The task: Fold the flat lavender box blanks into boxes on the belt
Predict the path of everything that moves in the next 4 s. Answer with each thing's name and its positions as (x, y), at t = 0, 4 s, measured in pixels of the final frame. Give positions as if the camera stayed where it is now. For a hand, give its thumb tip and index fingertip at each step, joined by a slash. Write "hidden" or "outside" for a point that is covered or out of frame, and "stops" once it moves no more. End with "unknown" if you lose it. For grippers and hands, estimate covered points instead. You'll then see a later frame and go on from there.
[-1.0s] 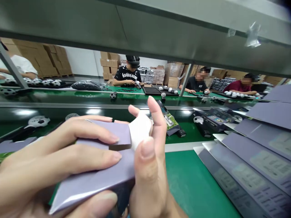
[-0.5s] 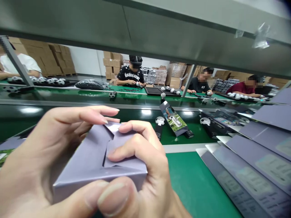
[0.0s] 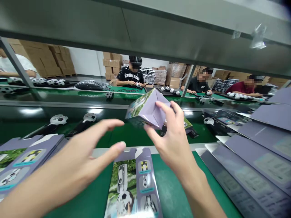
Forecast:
lavender printed box: (148, 109) (174, 121)
lavender printed box: (133, 185) (105, 143)
left hand: (120, 148)/(117, 127) (98, 151)/(85, 100)
right hand: (145, 128)/(153, 108) (95, 184)/(117, 120)

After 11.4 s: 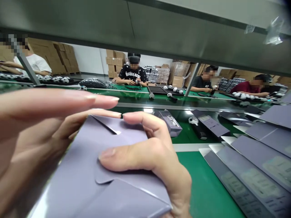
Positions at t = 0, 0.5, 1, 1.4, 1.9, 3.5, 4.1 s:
lavender printed box: hidden (101, 165) (133, 123) (124, 129) (124, 129) (157, 125) (164, 116)
lavender printed box: hidden hidden (132, 195) (135, 187) (133, 173) hidden (130, 141)

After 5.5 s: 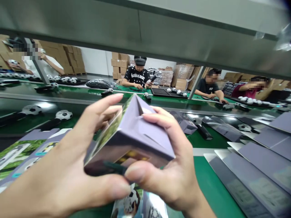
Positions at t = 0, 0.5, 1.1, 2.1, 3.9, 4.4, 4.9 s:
lavender printed box: (132, 138) (144, 136) (136, 129) (140, 124) (185, 166) (138, 129) (138, 129)
lavender printed box: hidden hidden hidden hidden hidden (122, 187) (129, 182)
right hand: (119, 179)/(140, 121) (139, 152)/(157, 113) (130, 149)/(146, 116) (182, 117)/(169, 102) (186, 174)/(185, 154) (145, 156)/(152, 146) (137, 145)/(144, 134)

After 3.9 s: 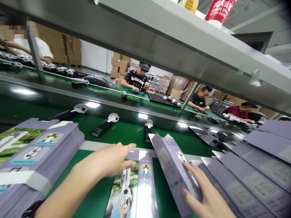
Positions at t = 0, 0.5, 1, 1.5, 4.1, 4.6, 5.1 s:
lavender printed box: (175, 170) (188, 132) stops
lavender printed box: (133, 187) (133, 185) (123, 185) (123, 184) (147, 146) (141, 148) (145, 135)
left hand: (133, 161)/(131, 147) (133, 168)/(131, 157) (128, 150)/(123, 142) (127, 152)/(125, 143) (137, 157)/(136, 115) unknown
right hand: (178, 173)/(178, 157) (142, 156)/(148, 148) (135, 145)/(141, 136) (134, 151)/(138, 144) unknown

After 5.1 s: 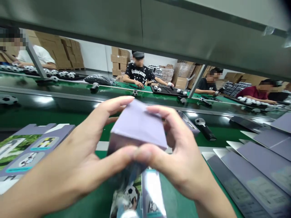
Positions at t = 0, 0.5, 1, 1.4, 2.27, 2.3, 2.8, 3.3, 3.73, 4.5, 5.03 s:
lavender printed box: (137, 133) (154, 126) (154, 126) (154, 126) (154, 126) (154, 126) (154, 126) (154, 126) (154, 126) (200, 121) (205, 121)
lavender printed box: (139, 197) (135, 189) (136, 183) (144, 161) (144, 137) (141, 138) (132, 140) (134, 138) (143, 148) (135, 141) (141, 148)
right hand: (132, 148)/(144, 112) (126, 170)/(134, 156) (146, 153)/(152, 149) (154, 122)/(156, 113) unknown

